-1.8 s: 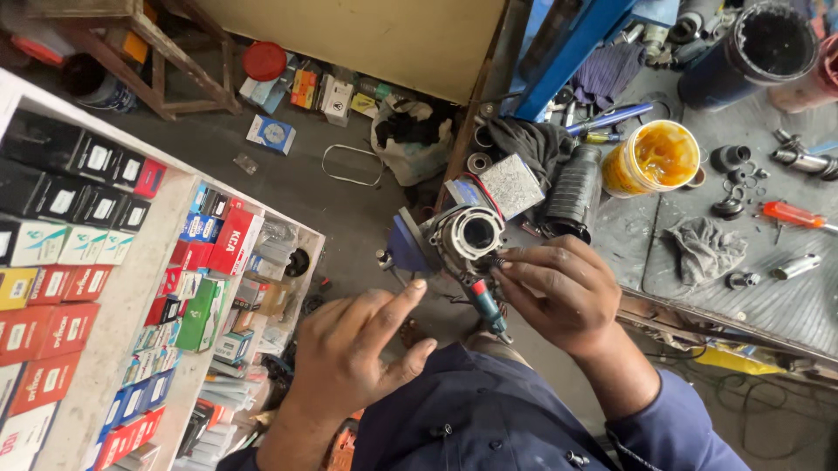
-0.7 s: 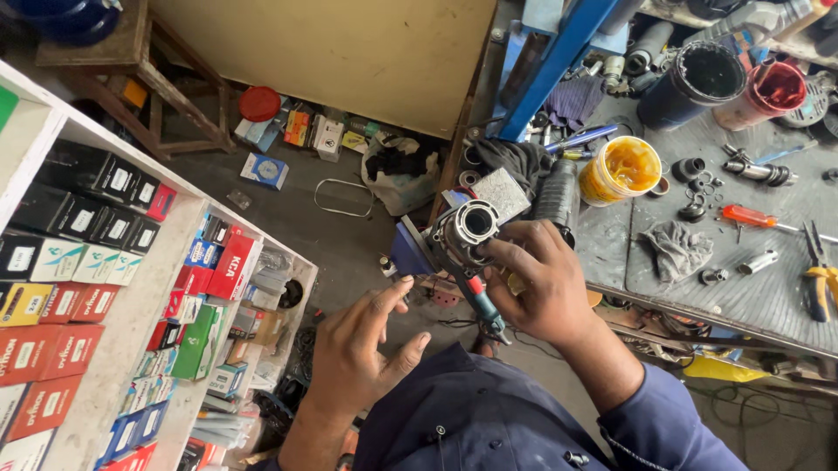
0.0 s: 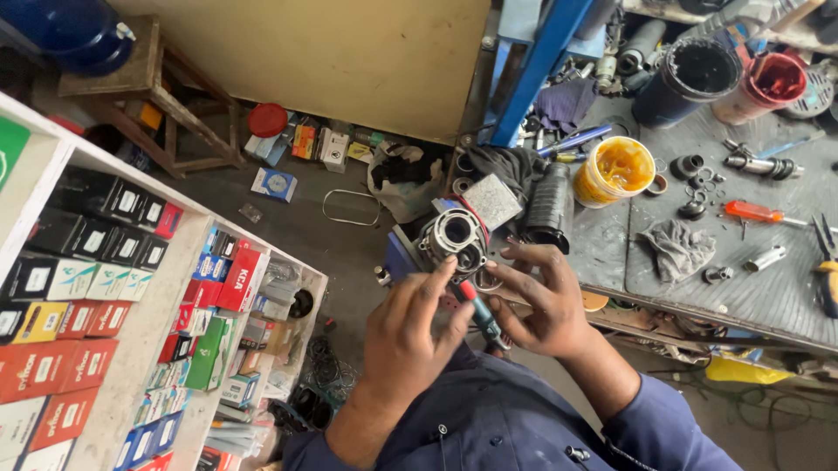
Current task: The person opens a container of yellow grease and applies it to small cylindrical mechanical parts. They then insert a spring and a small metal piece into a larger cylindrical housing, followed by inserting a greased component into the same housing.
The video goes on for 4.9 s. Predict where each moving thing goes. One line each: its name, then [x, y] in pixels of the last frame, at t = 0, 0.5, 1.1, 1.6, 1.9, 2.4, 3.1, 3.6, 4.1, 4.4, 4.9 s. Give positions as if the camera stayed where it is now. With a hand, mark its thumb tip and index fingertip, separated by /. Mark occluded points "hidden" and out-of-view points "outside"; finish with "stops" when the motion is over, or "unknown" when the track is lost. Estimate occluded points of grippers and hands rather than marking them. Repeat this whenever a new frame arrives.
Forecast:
small metal gear shaft: [712, 275] [712, 275] [712, 275] [712, 275] [712, 275] [715, 277] [711, 291] [674, 267] [695, 282] [689, 286] [707, 275]
left hand: [472, 304]/[454, 256] [471, 264]/[468, 253] [471, 262]/[466, 255] [454, 265]/[450, 257] [417, 287]/[403, 278] [601, 263]/[602, 235] [656, 290]/[667, 254] [610, 209]/[605, 164] [617, 207]/[602, 179] [760, 314]/[722, 235] [754, 325]/[720, 254]
right hand: [495, 297]/[493, 265] [580, 300]/[585, 276] [589, 291]/[587, 268] [622, 284]/[618, 264] [657, 294]/[655, 271] [715, 287]/[721, 271] [716, 300]/[717, 291] [685, 278]/[681, 266] [702, 289]/[703, 273] [699, 300]/[704, 283] [712, 291]/[725, 268]

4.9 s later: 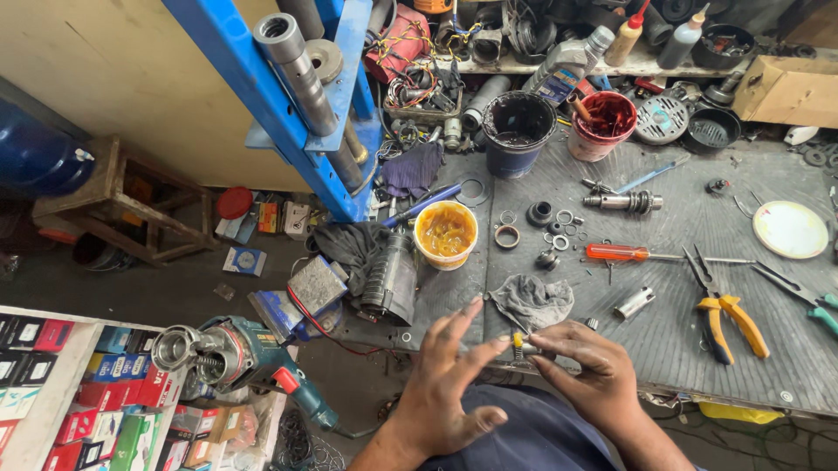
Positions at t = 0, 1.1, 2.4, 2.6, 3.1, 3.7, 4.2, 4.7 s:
small metal gear shaft: [522, 345] [516, 357] [517, 365] [516, 357] [518, 353] [504, 361] [529, 349] [527, 335]
left hand: [508, 417]/[504, 329] [466, 405]/[511, 338] [500, 457]/[514, 370] [507, 441]/[509, 367] [500, 420]/[497, 342] [448, 288]/[425, 238] [465, 281]/[442, 246] [492, 398]/[525, 335]
right hand: [533, 362]/[533, 337] [527, 365]/[524, 349] [529, 380]/[528, 360] [529, 364]/[529, 359] [530, 358]/[528, 357] [520, 367]/[514, 357] [547, 359]/[538, 352] [543, 335]/[533, 336]

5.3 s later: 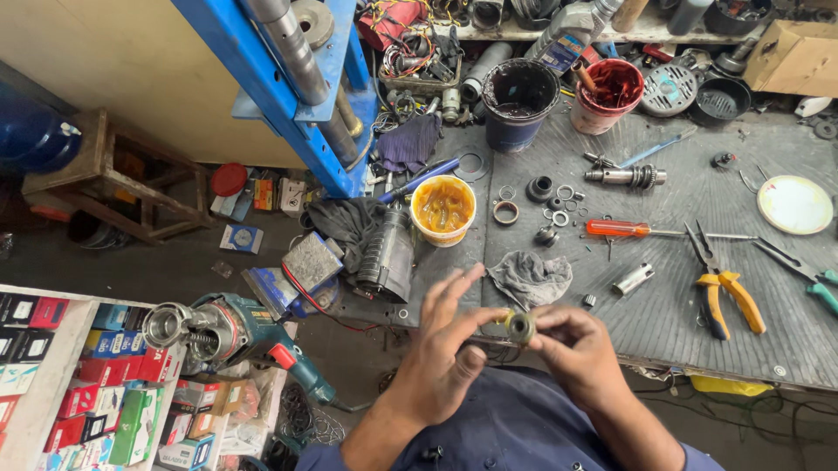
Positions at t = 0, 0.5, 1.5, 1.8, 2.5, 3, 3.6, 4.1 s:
small metal gear shaft: [520, 327] [528, 351] [543, 355] [540, 357] [531, 343] [540, 338] [647, 349] [589, 337]
small needle bearing: [589, 301] [589, 301] [589, 301] [589, 301] [589, 301] [589, 301] [570, 298] [554, 296]
left hand: [478, 359]/[503, 309] [497, 438]/[527, 341] [506, 441]/[535, 351] [484, 408]/[549, 343] [514, 434]/[537, 343] [523, 408]/[538, 330] [591, 321]/[621, 266] [554, 307]/[550, 255]
right hand: [535, 341]/[537, 323] [541, 364]/[550, 351] [551, 371]/[560, 354] [543, 368]/[555, 355] [542, 357]/[550, 342] [560, 345]/[556, 331] [662, 363]/[664, 348] [603, 346]/[601, 330]

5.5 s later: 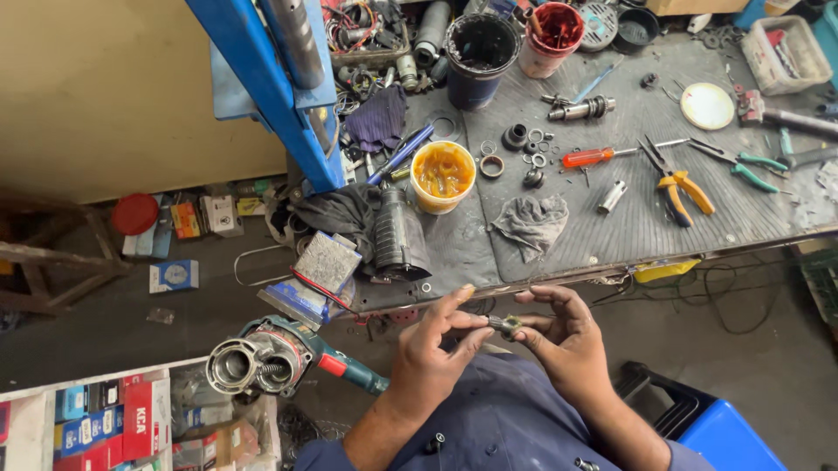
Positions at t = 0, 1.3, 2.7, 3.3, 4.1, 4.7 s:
small metal gear shaft: [509, 327] [562, 245] [572, 235] [570, 239] [566, 249] [575, 244]
small needle bearing: [495, 322] [552, 242] [564, 232] [563, 234] hidden hidden
left hand: [487, 334]/[465, 288] [549, 248]/[505, 203] [519, 227]/[494, 185] [476, 184]/[443, 189] [612, 274]/[589, 226] [597, 277]/[592, 230]
right hand: [520, 334]/[533, 293] [573, 262]/[566, 229] [585, 237]/[569, 234] [583, 241]/[568, 235] [580, 253]/[564, 245] [593, 244]/[572, 243]

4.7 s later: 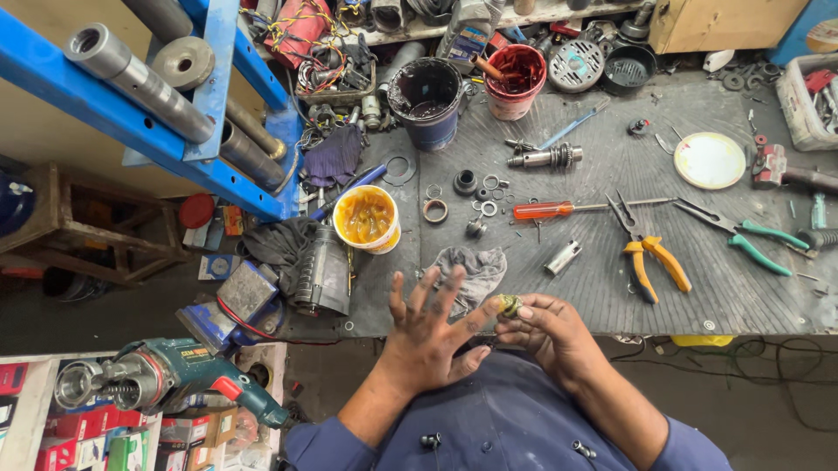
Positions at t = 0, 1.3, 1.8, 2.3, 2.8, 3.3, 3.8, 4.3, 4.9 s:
small metal gear shaft: [508, 306] [529, 285] [533, 284] [532, 285] [529, 293] [503, 301] [503, 307] stops
small needle bearing: hidden hidden hidden hidden [519, 292] [492, 299] hidden hidden hidden
round wobble bearing with pin: [474, 229] [474, 229] [474, 229] [481, 230] [496, 282] [477, 294] [486, 303] stops
small light grey rag: [471, 275] [473, 267] [475, 263] [460, 257] stops
left hand: [493, 353]/[495, 301] [467, 302]/[458, 290] [456, 270]/[460, 240] [490, 246]/[476, 218] [492, 297]/[482, 272] [477, 313]/[465, 292] [483, 318]/[477, 294] [484, 326]/[478, 301] [480, 324]/[470, 300]
right hand: [524, 310]/[508, 304] [534, 302]/[536, 279] [537, 300]/[540, 279] [536, 300]/[540, 279] [534, 312]/[539, 287] [511, 318]/[512, 291] [511, 325]/[511, 293] [510, 329]/[508, 301] [502, 324]/[504, 306]

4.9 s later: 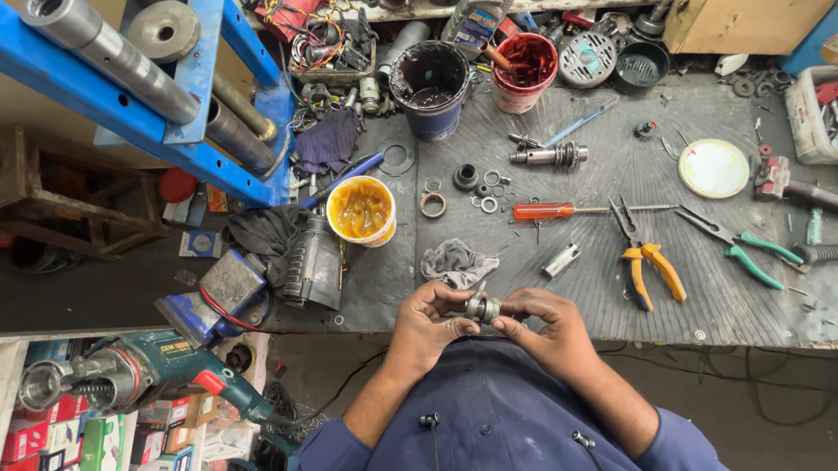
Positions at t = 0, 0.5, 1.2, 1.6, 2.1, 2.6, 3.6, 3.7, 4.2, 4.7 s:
small metal gear shaft: [492, 310] [492, 307] [494, 307] [494, 309] [492, 314] [494, 322] [407, 289] [401, 290] [401, 288] [396, 297]
round wobble bearing with pin: [477, 306] [475, 305] [477, 304] [479, 308] [476, 313] [477, 317] [400, 295] [394, 296] [394, 293] [390, 303]
left hand: [474, 326]/[465, 300] [478, 325]/[469, 286] [481, 323]/[479, 287] [480, 327]/[479, 291] [485, 331]/[479, 292] [486, 335]/[468, 281] [394, 300]/[381, 274] [389, 301]/[376, 276] [388, 300]/[378, 273] [381, 309]/[370, 280]
right hand: [496, 326]/[500, 308] [498, 323]/[497, 300] [499, 323]/[498, 299] [499, 328]/[501, 300] [501, 335]/[502, 304] [501, 338]/[504, 311] [464, 286]/[455, 281] [458, 271]/[455, 266] [471, 294]/[467, 273] [466, 276]/[449, 241]

